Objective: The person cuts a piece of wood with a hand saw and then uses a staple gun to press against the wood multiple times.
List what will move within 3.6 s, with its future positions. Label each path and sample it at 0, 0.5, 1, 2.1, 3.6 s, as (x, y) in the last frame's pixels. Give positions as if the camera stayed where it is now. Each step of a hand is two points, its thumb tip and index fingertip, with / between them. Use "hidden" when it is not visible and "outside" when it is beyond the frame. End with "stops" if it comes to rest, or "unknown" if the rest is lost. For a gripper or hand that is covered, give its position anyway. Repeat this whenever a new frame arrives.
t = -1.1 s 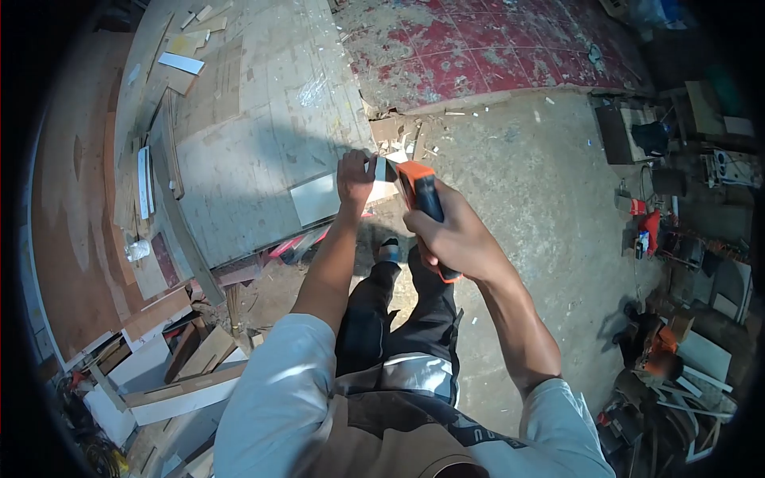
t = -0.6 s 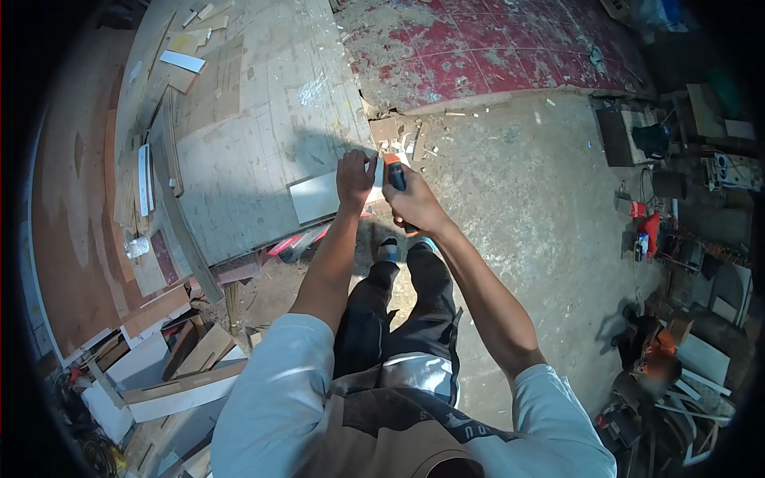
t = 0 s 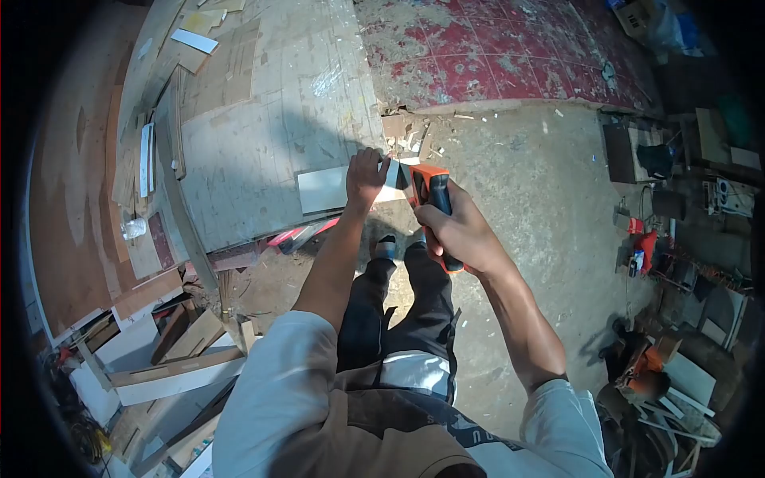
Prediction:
hand saw with orange and black handle: (433, 192) (407, 171) (424, 186) (404, 171) (411, 172)
right hand: (420, 209)/(415, 193) (393, 177)/(395, 178) (413, 204)/(410, 192) (393, 181)/(393, 176) (400, 183)/(396, 175)

